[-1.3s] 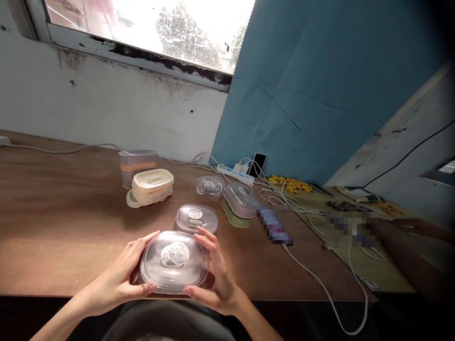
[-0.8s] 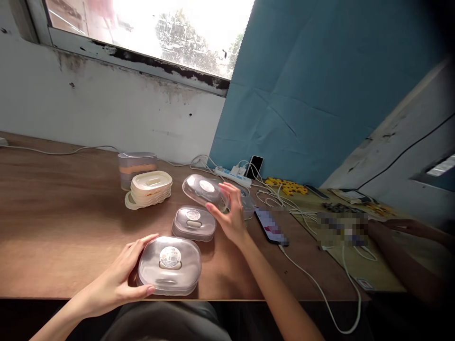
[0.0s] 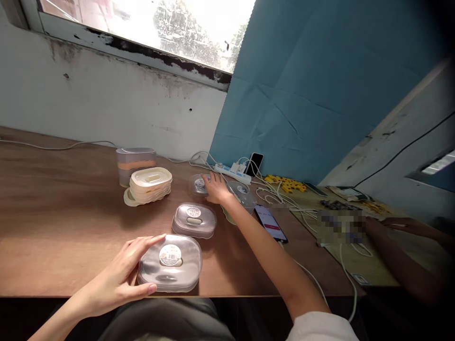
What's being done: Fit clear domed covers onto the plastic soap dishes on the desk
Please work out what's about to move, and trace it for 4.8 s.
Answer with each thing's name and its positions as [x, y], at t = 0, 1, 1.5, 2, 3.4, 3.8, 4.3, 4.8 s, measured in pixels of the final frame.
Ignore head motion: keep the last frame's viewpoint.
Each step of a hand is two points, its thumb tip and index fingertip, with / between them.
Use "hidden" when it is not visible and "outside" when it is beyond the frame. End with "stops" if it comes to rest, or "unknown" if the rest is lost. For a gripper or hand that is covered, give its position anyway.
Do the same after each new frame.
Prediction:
soap dish with clear cover: [170, 263] [170, 266] [171, 269] [171, 268] [247, 237] stops
mauve slotted soap dish: [136, 154] [136, 154] [136, 154] [136, 154] [136, 154] [136, 154] [137, 156] [151, 169]
left hand: [154, 282]/[162, 239] [151, 285]/[159, 235] [156, 288]/[167, 247] [155, 288]/[168, 247] [161, 293]/[172, 256] [140, 173]/[139, 162] [132, 155]/[128, 151] [151, 182]/[141, 169]
right hand: [207, 200]/[202, 176] [183, 308]/[179, 254] [184, 309]/[179, 254] [182, 309]/[179, 253] [238, 253]/[228, 240] [181, 241]/[177, 237] [172, 221]/[164, 204] [171, 226]/[164, 210]

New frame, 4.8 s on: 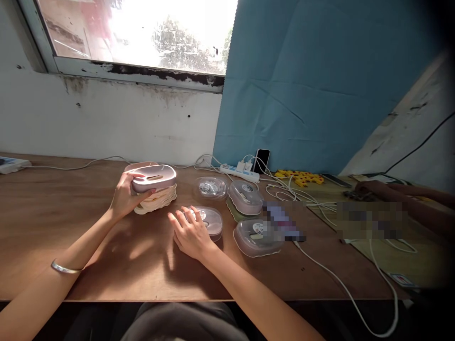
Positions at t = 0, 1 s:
left hand: [154, 189]/[144, 178] [158, 194]/[149, 186]
right hand: [176, 230]/[169, 214] [183, 216]/[178, 202]

